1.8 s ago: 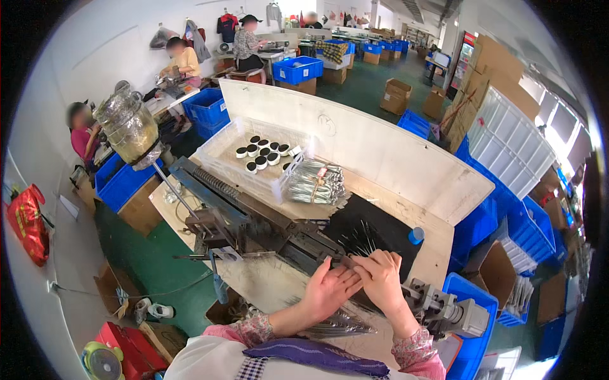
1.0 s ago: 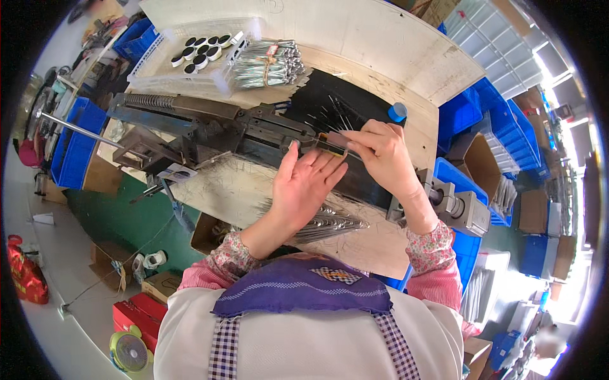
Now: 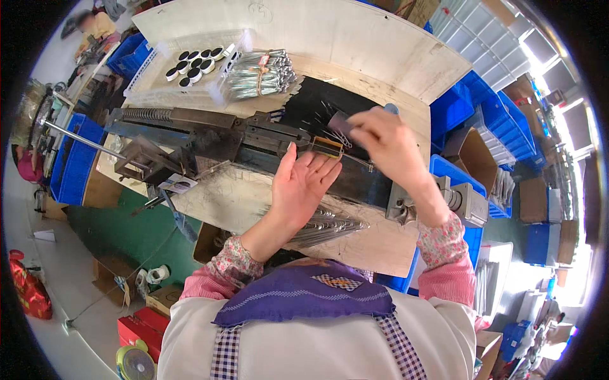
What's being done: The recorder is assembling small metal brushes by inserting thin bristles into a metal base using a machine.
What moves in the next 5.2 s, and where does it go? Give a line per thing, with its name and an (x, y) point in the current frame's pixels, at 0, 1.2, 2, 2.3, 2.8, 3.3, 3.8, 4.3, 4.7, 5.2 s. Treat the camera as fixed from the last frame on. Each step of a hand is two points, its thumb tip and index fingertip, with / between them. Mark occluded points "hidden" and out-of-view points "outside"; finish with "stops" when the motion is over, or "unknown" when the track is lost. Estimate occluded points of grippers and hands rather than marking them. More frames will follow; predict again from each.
small grey flat plate: (341, 123) (327, 143) (332, 141) (358, 138) hidden hidden hidden hidden (373, 164) (348, 167)
yellow bristle holder: (327, 146) hidden hidden (320, 137) (327, 145) (336, 165) (336, 178) stops
cream clamp lever: hidden hidden hidden hidden hidden (308, 183) (308, 183) (308, 183) (308, 183) (260, 160)
blue-handled lever: (186, 228) (186, 228) (186, 228) (186, 228) (186, 228) (186, 228) (154, 238) (173, 235) stops
thin metal brush wire: (356, 160) (356, 160) (356, 160) (356, 160) (356, 160) (356, 160) (356, 160) (356, 160) (356, 160) (340, 156)
thin metal brush wire: hidden hidden hidden hidden hidden hidden hidden (374, 218) (301, 196) (332, 180)
left hand: (291, 142)/(328, 149) (305, 140)/(336, 143) (299, 141)/(329, 144) (275, 142)/(302, 153) (286, 142)/(321, 146) (344, 174)/(349, 169) (158, 238)/(129, 230) (325, 242)/(319, 188) (293, 201)/(295, 204) (234, 163)/(240, 167)
right hand: (361, 132)/(356, 124) (343, 148)/(342, 141) (343, 150)/(338, 141) (365, 152)/(366, 129) (356, 170)/(354, 139) (347, 206)/(348, 199) (352, 218)/(357, 211) (382, 210)/(386, 208) (380, 168)/(373, 152) (365, 171)/(356, 162)

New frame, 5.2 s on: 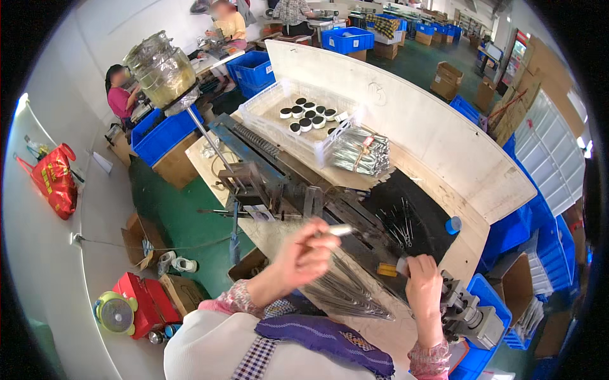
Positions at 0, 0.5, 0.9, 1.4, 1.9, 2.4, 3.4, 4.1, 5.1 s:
small grey flat plate: (402, 266) (398, 255) (394, 246) (389, 235) hidden hidden hidden hidden hidden
cream clamp lever: (338, 231) (327, 232) (329, 232) (332, 231) (355, 262) stops
thin metal brush wire: (400, 255) (421, 263) hidden hidden hidden hidden hidden hidden hidden
thin metal brush wire: (385, 271) (412, 268) (396, 237) (390, 238) (400, 252) stops
left hand: (320, 224)/(323, 230) (408, 270)/(397, 269) (379, 237)/(379, 234) (337, 211)/(339, 232) (278, 217)/(287, 227) (287, 226)/(294, 231) (369, 261)/(369, 273) (378, 253)/(378, 265) (371, 289)/(362, 297)
right hand: (414, 274)/(410, 264) (423, 269)/(428, 261) (402, 245)/(400, 238) (386, 237)/(390, 233) (387, 275)/(384, 264) (393, 278)/(399, 273) (398, 275)/(403, 269) (394, 275)/(399, 269) (390, 284)/(396, 279)

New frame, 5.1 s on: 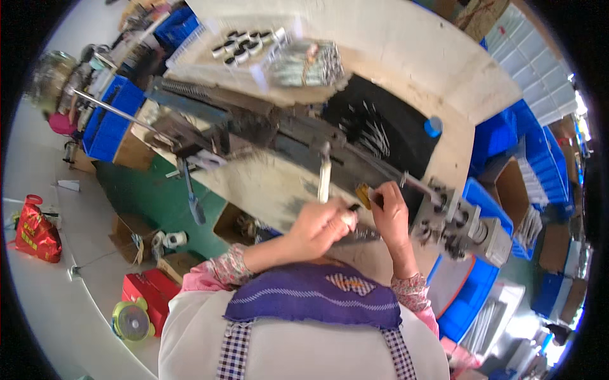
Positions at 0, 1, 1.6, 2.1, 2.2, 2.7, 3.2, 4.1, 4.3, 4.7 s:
yellow bristle holder: (364, 196) (355, 218) (354, 217) (372, 201) (365, 201) (282, 171) (392, 170) (395, 154) (397, 158) (408, 148)
left hand: (348, 214)/(341, 225) (381, 82)/(383, 102) (318, 174)/(326, 192) (325, 119)/(332, 141) (326, 140)/(333, 160) (197, 162)/(207, 174) (351, 168)/(354, 184) (389, 168)/(390, 181) (391, 170)/(392, 185) (365, 159)/(369, 167)
right hand: (374, 202)/(379, 195) (362, 213)/(360, 217) (357, 209)/(354, 212) (376, 190)/(369, 194) (366, 189)/(360, 193) (282, 158)/(278, 162) (389, 166)/(391, 160) (400, 143)/(404, 150) (400, 150)/(404, 155) (416, 149)/(420, 143)

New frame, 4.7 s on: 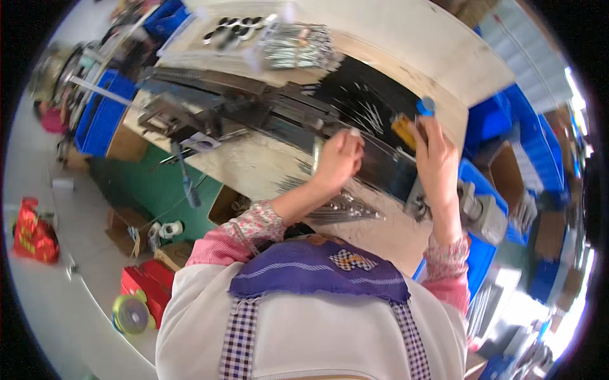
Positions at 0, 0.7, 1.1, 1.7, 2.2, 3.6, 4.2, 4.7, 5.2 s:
small grey flat plate: hidden (391, 126) (379, 127) (361, 129) (352, 138) (361, 121) hidden hidden hidden
yellow bristle holder: (404, 130) (373, 142) (357, 133) (356, 133) (356, 127) (358, 135) (356, 130) (367, 149) (364, 172)
left hand: (361, 140)/(365, 148) (360, 137)/(366, 154) (329, 116)/(372, 131) (325, 126)/(365, 133) (323, 121)/(366, 134) (320, 124)/(357, 133) (316, 125)/(352, 135) (350, 142)/(361, 144) (222, 188)/(195, 165)
right hand: (413, 131)/(416, 125) (379, 136)/(374, 138) (397, 127)/(395, 109) (375, 134)/(371, 128) (372, 139)/(370, 134) (374, 128)/(375, 121) (377, 152)/(381, 130) (372, 203)/(372, 192) (342, 218)/(341, 213)

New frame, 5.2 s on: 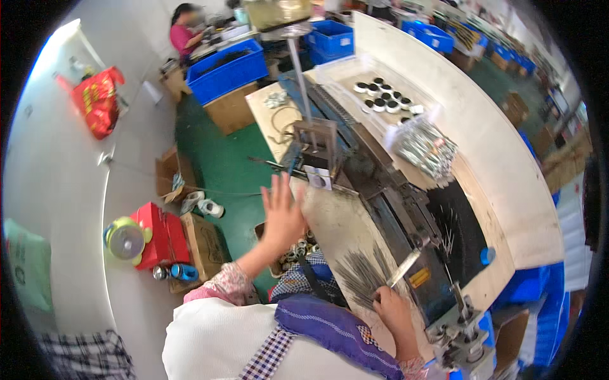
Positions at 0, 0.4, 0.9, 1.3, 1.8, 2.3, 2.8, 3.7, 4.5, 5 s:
small grey flat plate: hidden hidden hidden hidden hidden (447, 259) (437, 242) hidden hidden hidden
cream clamp lever: (404, 267) (404, 267) (404, 267) (425, 255) (403, 252) stops
thin metal brush wire: (446, 268) (446, 268) (446, 268) (454, 255) (462, 240) hidden hidden hidden hidden hidden
thin metal brush wire: hidden hidden hidden (436, 264) (451, 261) (463, 259) (455, 242) hidden hidden (468, 261)
left hand: (301, 217)/(297, 183) (296, 212)/(284, 188) (412, 306)/(409, 302) (429, 270)/(421, 282) (401, 283)/(393, 285) (428, 252)/(428, 250) (387, 213)/(392, 239) (334, 184)/(339, 197) (445, 271)/(437, 283) (438, 261)/(430, 275)
right hand: (376, 301)/(377, 297) (379, 302)/(382, 295) (466, 303)/(465, 298) (451, 271)/(451, 265) (459, 250)/(462, 248) (444, 262)/(449, 262) (435, 243)/(434, 237) (419, 269)/(432, 265) (420, 277)/(425, 271) (425, 270)/(429, 271)

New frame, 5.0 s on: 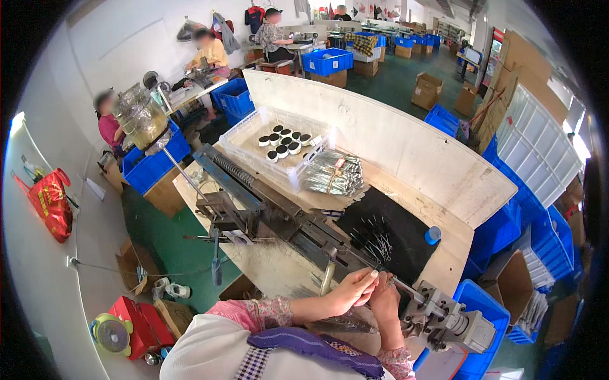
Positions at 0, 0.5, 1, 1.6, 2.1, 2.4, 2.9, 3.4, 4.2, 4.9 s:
small grey flat plate: hidden hidden hidden hidden (386, 248) (388, 248) (362, 254) (355, 260) (363, 255) hidden
yellow bristle holder: hidden hidden hidden (370, 249) (369, 260) (362, 256) (360, 261) (361, 251) (361, 260) (363, 253)
left hand: (375, 271)/(373, 285) (376, 274)/(373, 287) (378, 273)/(376, 285) (368, 261)/(371, 273) (362, 260)/(377, 275) (340, 242)/(375, 257) (334, 249)/(367, 260) (335, 245)/(367, 258) (333, 246)/(366, 256) (340, 248)/(358, 262)
right hand: (374, 281)/(379, 280) (372, 283)/(376, 284) (374, 286)/(377, 284) (384, 255)/(380, 247) (376, 259)/(372, 259) (385, 265)/(388, 247) (374, 260)/(372, 255) (370, 264)/(367, 257) (376, 258)/(374, 253) (368, 274)/(377, 249)

